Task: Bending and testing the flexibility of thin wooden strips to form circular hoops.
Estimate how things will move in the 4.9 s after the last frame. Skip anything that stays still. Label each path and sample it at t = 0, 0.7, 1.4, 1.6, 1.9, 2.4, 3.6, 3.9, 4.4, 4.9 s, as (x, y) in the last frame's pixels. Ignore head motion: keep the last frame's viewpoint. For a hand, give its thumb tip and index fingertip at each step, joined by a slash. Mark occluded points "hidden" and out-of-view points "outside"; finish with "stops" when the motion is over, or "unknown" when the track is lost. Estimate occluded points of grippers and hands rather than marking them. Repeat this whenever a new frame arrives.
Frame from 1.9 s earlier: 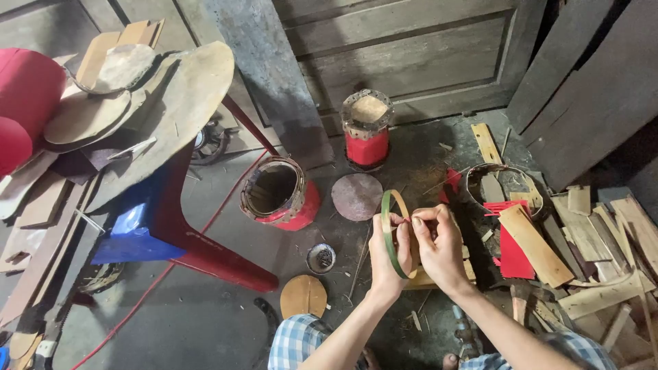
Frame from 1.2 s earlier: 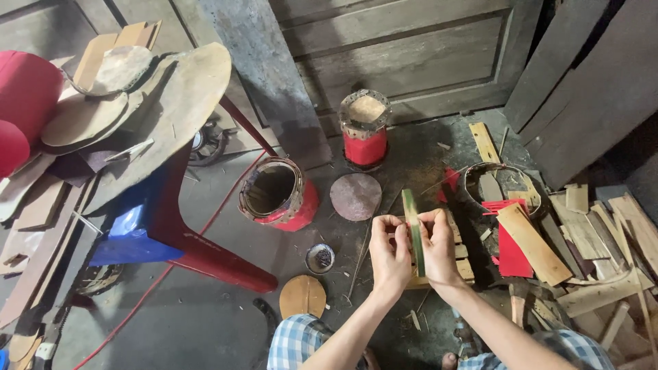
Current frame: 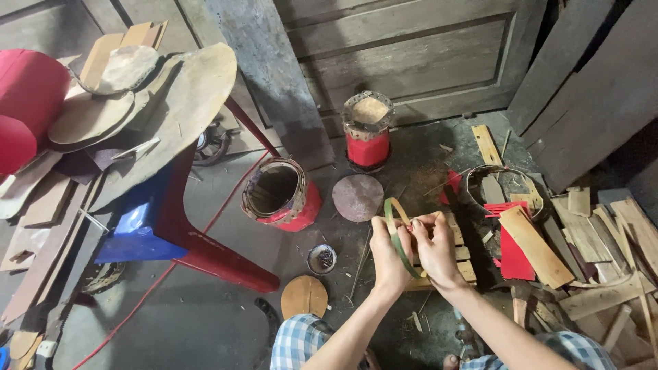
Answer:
green bamboo strip hoop: (404, 237) (401, 243) (436, 227) (403, 250) (406, 243) (432, 227) (405, 243) (415, 231) (420, 230) (421, 227)
left hand: (396, 229)/(395, 229) (400, 220)/(394, 212) (397, 229)/(398, 220) (393, 227)/(386, 213) (399, 230)/(391, 227) (412, 234)/(401, 216) (397, 232)/(397, 229) (404, 229)/(405, 227) stops
right hand: (417, 220)/(419, 221) (416, 217)/(418, 217) (409, 222)/(409, 221) (410, 222)/(409, 221) (408, 222)/(409, 222) (413, 208)/(412, 206) (411, 225)/(409, 222) (404, 231)/(402, 225) (411, 225)/(408, 225) (416, 224)/(411, 223)

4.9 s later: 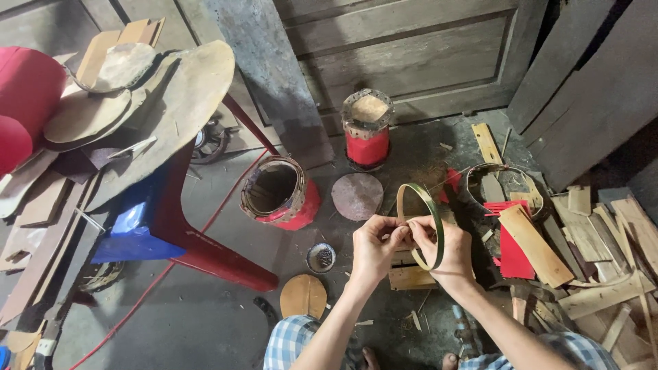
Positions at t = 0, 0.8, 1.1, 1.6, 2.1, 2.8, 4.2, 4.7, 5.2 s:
green bamboo strip hoop: (421, 226) (412, 232) (402, 221) (405, 224) (407, 225) (395, 234) (418, 234) (415, 228) (396, 225)
right hand: (415, 222)/(411, 222) (410, 226)/(406, 225) (414, 221)/(408, 220) (417, 221)/(413, 217) (414, 226)/(410, 222) (409, 225)/(407, 226) (413, 231)/(407, 233) (413, 232)/(409, 230) (406, 236)/(404, 238)

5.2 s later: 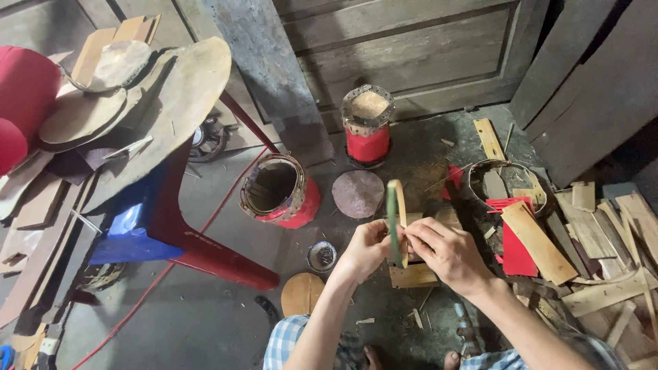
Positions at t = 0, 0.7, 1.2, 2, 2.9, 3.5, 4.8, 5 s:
green bamboo strip hoop: (397, 223) (384, 216) (383, 219) (417, 225) (407, 238) (412, 238) (411, 258) (411, 258)
left hand: (405, 232)/(406, 234) (402, 237)/(403, 243) (400, 241)/(402, 239) (401, 228)/(402, 225) (398, 230)/(402, 229) (399, 237)/(401, 234) (416, 230)/(411, 213) (415, 223)/(409, 212)
right hand: (407, 235)/(405, 236) (405, 245)/(403, 243) (407, 245)/(400, 242) (406, 231)/(405, 225) (417, 229)/(405, 229) (418, 227)/(413, 227) (419, 216)/(416, 213) (417, 217)/(417, 213)

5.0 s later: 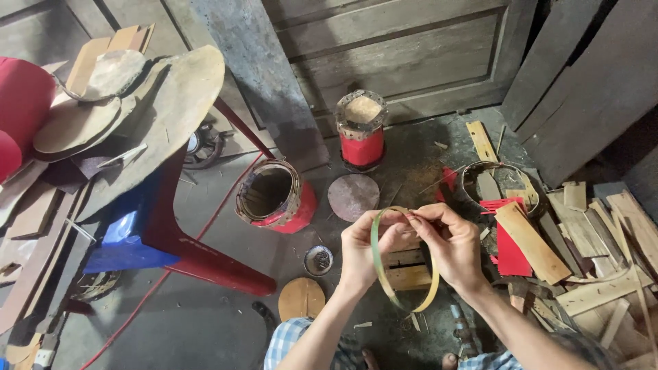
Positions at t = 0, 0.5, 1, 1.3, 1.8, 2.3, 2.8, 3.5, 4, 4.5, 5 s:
green bamboo strip hoop: (405, 260) (414, 253) (397, 268) (404, 283) (410, 284) (416, 221) (392, 210) (401, 210) (386, 214) stops
left hand: (407, 226)/(402, 215) (396, 221)/(398, 223) (396, 225)/(402, 222) (393, 235)/(406, 242) (392, 249)/(403, 253) (397, 238)/(398, 237) (395, 236)/(395, 232) (393, 227)/(394, 226) (392, 229)/(393, 225) (397, 230)/(399, 225) (387, 228)/(402, 222)
right hand: (410, 219)/(410, 216) (412, 218)/(410, 213) (408, 231)/(406, 225) (409, 244)/(403, 234) (411, 254)/(402, 245) (412, 239)/(409, 234) (411, 237)/(407, 228) (403, 233)/(404, 227) (404, 233)/(401, 227) (403, 234)/(400, 228) (406, 229)/(405, 228)

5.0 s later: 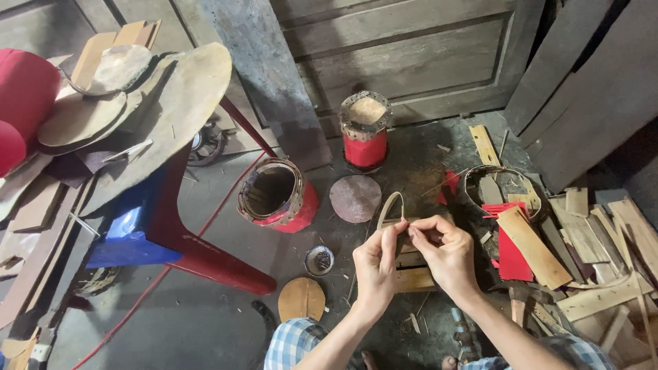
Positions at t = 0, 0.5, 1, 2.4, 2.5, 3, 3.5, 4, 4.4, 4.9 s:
green bamboo strip hoop: (390, 215) (423, 220) (405, 220) (391, 214) (392, 213) (384, 207) (378, 205) (396, 204) (396, 210) (405, 213)
left hand: (393, 230)/(407, 224) (404, 231)/(401, 221) (406, 236)/(406, 232) (401, 232)/(396, 229) (401, 233)/(397, 231) (405, 231)/(401, 227) (401, 230)/(398, 225) (407, 235)/(406, 227) (412, 236)/(411, 226) (414, 234)/(413, 226)
right hand: (411, 232)/(410, 230) (407, 234)/(406, 231) (414, 234)/(410, 231) (405, 235)/(400, 226) (405, 233)/(403, 230) (413, 222)/(419, 213) (410, 227)/(409, 224) (413, 231)/(410, 232) (420, 227)/(414, 229) (421, 226)/(415, 228)

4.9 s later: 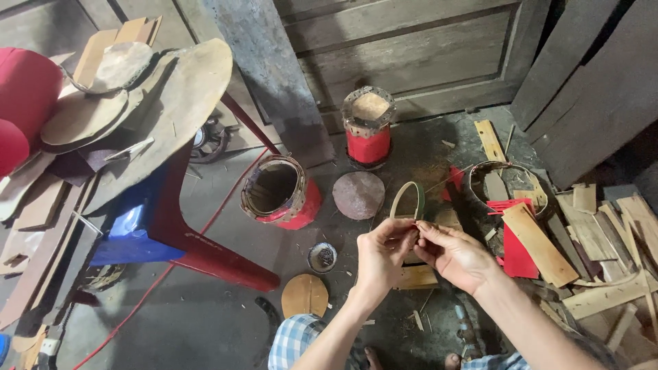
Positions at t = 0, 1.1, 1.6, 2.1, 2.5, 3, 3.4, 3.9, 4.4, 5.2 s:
green bamboo strip hoop: (407, 210) (400, 210) (405, 218) (404, 217) (401, 228) (404, 227) (407, 213) (397, 218) (397, 218) (400, 230)
left hand: (416, 231)/(415, 223) (391, 233)/(393, 228) (389, 223)/(389, 224) (391, 222)/(394, 226) (394, 222)/(397, 226) (401, 223)/(399, 223) (394, 222)/(395, 227) (389, 224)/(390, 230) (385, 218)/(386, 225) (389, 220)/(389, 225)
right hand: (424, 222)/(418, 224) (413, 234)/(413, 221) (406, 234)/(399, 227) (407, 233)/(403, 232) (411, 231)/(407, 229) (410, 231)/(407, 228) (409, 234)/(405, 229) (403, 234)/(403, 238) (402, 232)/(401, 233) (401, 232)/(401, 244)

